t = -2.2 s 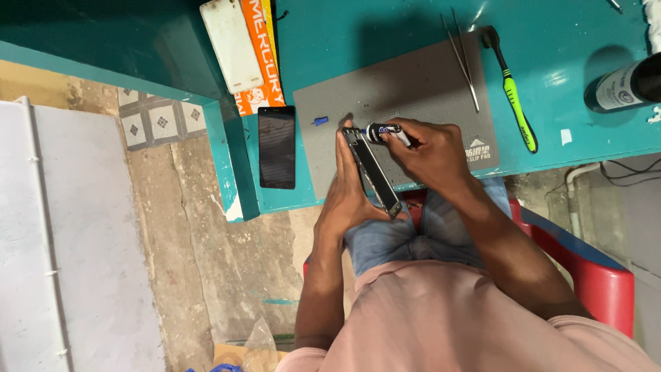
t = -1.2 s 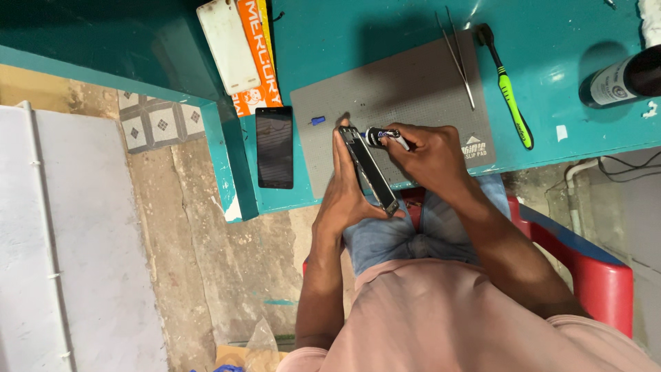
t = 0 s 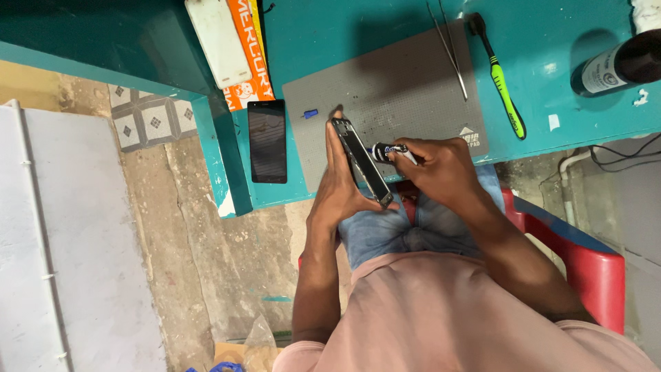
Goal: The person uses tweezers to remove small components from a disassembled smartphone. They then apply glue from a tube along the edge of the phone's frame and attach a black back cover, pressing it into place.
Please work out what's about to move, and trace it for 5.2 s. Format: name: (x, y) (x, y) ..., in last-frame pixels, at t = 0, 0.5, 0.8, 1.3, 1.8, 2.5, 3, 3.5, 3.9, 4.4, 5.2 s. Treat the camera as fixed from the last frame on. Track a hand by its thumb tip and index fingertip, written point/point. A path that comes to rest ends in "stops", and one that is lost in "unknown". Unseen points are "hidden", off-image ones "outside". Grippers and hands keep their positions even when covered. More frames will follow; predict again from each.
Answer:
glue tube with blue nozzle: (393, 153) (405, 171) (412, 181) (420, 196) (425, 190) (443, 177) (442, 166) (409, 132) (407, 142) stops
left hand: (395, 211)/(324, 123) (395, 210)/(325, 123) (396, 210)/(325, 123) (396, 208)/(327, 123) (395, 208)/(326, 122) (395, 209)/(327, 122) (402, 212)/(334, 121) stops
right hand: (392, 153)/(392, 140) (405, 173)/(403, 162) (413, 185)/(412, 170) (423, 199)/(421, 181) (428, 194)/(428, 178) (453, 181)/(446, 178) (447, 172)/(445, 155) (411, 135)/(418, 111) (405, 144)/(409, 127) stops

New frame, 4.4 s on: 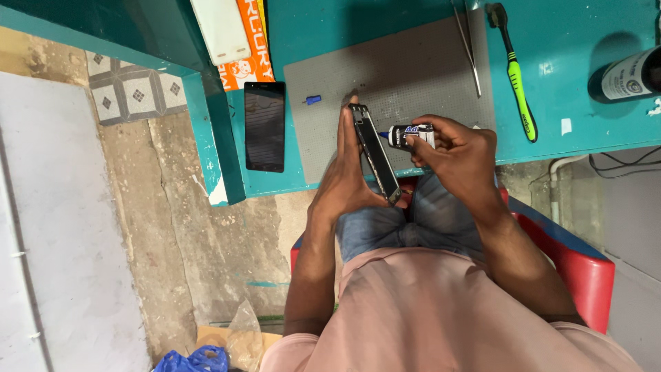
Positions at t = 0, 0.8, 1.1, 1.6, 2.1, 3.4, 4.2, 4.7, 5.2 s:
glue tube with blue nozzle: (410, 136) (411, 139) (413, 141) (414, 148) (419, 157) (429, 182) (432, 186) (432, 189) (459, 171)
right hand: (410, 138)/(414, 119) (410, 140)/(413, 120) (412, 143)/(414, 124) (414, 149)/(417, 132) (419, 158)/(418, 140) (431, 184)/(432, 167) (434, 191)/(433, 172) (434, 194)/(433, 174) (462, 175)/(466, 156)

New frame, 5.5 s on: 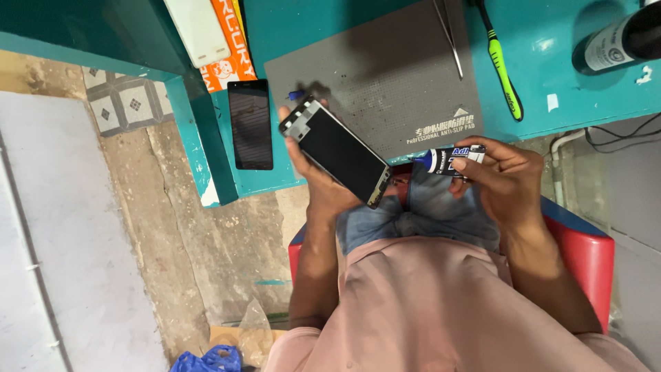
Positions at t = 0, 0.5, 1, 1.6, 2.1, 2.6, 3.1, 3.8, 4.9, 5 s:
disassembled smartphone frame: (336, 152) (332, 143) (332, 140) (322, 138) (336, 158) (349, 161) (345, 157) stops
glue tube with blue nozzle: (451, 160) (462, 150) (458, 149) (458, 148) (448, 150) (425, 141) (414, 134) (393, 130) (396, 136) (396, 136)
left hand: (394, 193)/(281, 143) (387, 189)/(270, 130) (368, 183)/(281, 116) (340, 166)/(244, 128) (372, 181)/(298, 126) (379, 189)/(348, 118) (384, 189)/(345, 120) stops
right hand: (460, 161)/(459, 143) (475, 149)/(472, 134) (472, 147)/(469, 134) (472, 148)/(469, 132) (460, 151)/(457, 135) (437, 145)/(434, 127) (423, 137)/(424, 117) (394, 134)/(400, 113) (399, 140)/(399, 118) (400, 139)/(400, 119)

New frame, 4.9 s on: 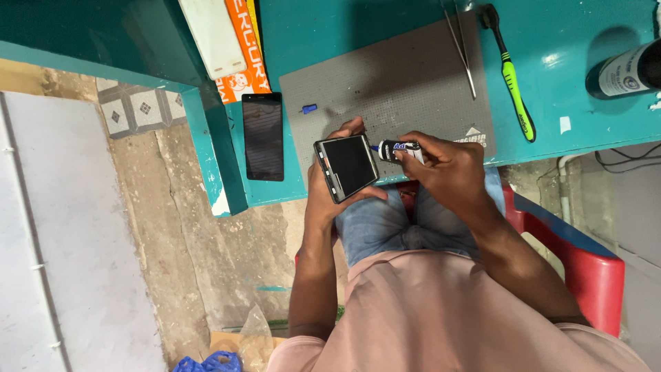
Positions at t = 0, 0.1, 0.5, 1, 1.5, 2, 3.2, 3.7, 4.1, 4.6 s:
disassembled smartphone frame: (347, 166) (347, 167) (346, 167) (336, 152) (329, 171) (301, 189) (233, 260) (245, 249) (306, 205) (338, 191)
glue tube with blue nozzle: (400, 152) (400, 152) (459, 131) (475, 130) (458, 124) (449, 127) (458, 118) stops
black phone panel with reflective back: (263, 136) (263, 136) (263, 136) (263, 136) (263, 136) (263, 136) (241, 127) (305, 174) (466, 139) (504, 150)
left hand: (387, 199)/(350, 131) (387, 199)/(350, 131) (385, 203)/(347, 132) (371, 200)/(340, 123) (367, 210)/(323, 140) (342, 230)/(297, 159) (264, 296)/(225, 229) (277, 294)/(242, 211) (338, 272)/(311, 163) (381, 260)/(342, 154)
right hand: (401, 155)/(402, 133) (402, 154)/(403, 134) (459, 141)/(467, 115) (474, 136)/(487, 117) (459, 126)/(476, 110) (446, 135)/(472, 108) (249, 166)/(227, 144) (286, 212)/(290, 117) (495, 196)/(442, 95) (515, 204)/(475, 112)

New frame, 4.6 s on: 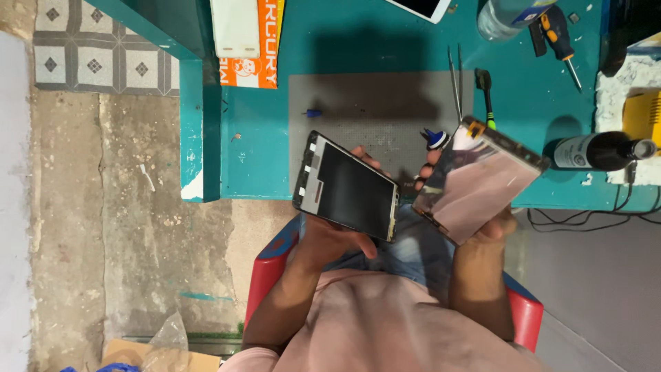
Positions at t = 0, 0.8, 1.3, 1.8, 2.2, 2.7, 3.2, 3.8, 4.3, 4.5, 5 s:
disassembled smartphone frame: (347, 188) (384, 191) (380, 192) (387, 194) (360, 188) (356, 173) (356, 192) (348, 161) (349, 156) (349, 158) (367, 188)
black phone panel with reflective back: (480, 181) (414, 220) (416, 231) (418, 233) (471, 215) (518, 177) (515, 176) (508, 163) (500, 168) (497, 170) (444, 196)
left hand: (378, 258)/(355, 155) (404, 261)/(397, 166) (401, 256)/(399, 178) (410, 256)/(404, 179) (327, 237)/(394, 155) (321, 221)/(389, 145) (339, 182)/(334, 114) (326, 164)/(317, 101) (326, 180)/(330, 167) (328, 197)/(330, 171) (373, 238)/(334, 127)
right hand: (496, 222)/(468, 145) (411, 270)/(425, 208) (414, 287)/(416, 226) (416, 287)/(418, 225) (465, 282)/(471, 206) (502, 244)/(506, 157) (555, 217)/(505, 145) (554, 196)/(499, 133) (535, 202)/(492, 130) (525, 211)/(489, 134) (440, 263)/(453, 182)

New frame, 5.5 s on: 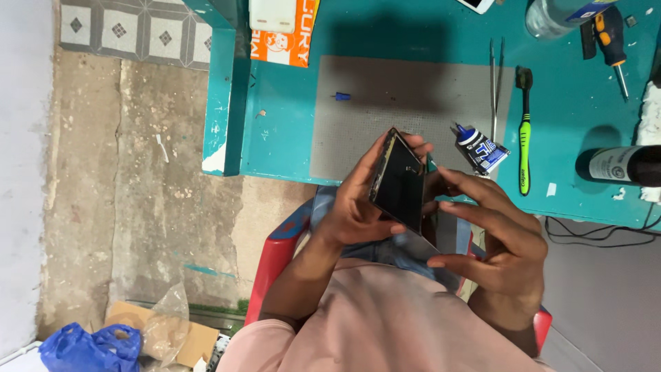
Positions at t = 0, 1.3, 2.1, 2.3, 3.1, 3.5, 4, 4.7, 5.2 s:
disassembled smartphone frame: (399, 184) (406, 184) (409, 188) (409, 193) (411, 197) (414, 196) (425, 201) (420, 198) (419, 200)
black phone panel with reflective back: (434, 222) (428, 225) (431, 222) (450, 206) (441, 206) (438, 205) (444, 207) (439, 203) (439, 205)
left hand: (408, 231)/(394, 131) (407, 235)/(401, 142) (410, 238)/(405, 144) (406, 241)/(402, 145) (411, 245)/(407, 150) (411, 244)/(409, 151) (417, 246)/(418, 164) (418, 247)/(410, 161) (417, 248)/(412, 160)
right hand: (428, 269)/(447, 203) (426, 281)/(437, 220) (429, 276)/(443, 213) (432, 262)/(459, 198) (428, 256)/(449, 197) (426, 256)/(448, 198) (431, 263)/(452, 200) (426, 257)/(443, 197) (430, 260)/(449, 202)

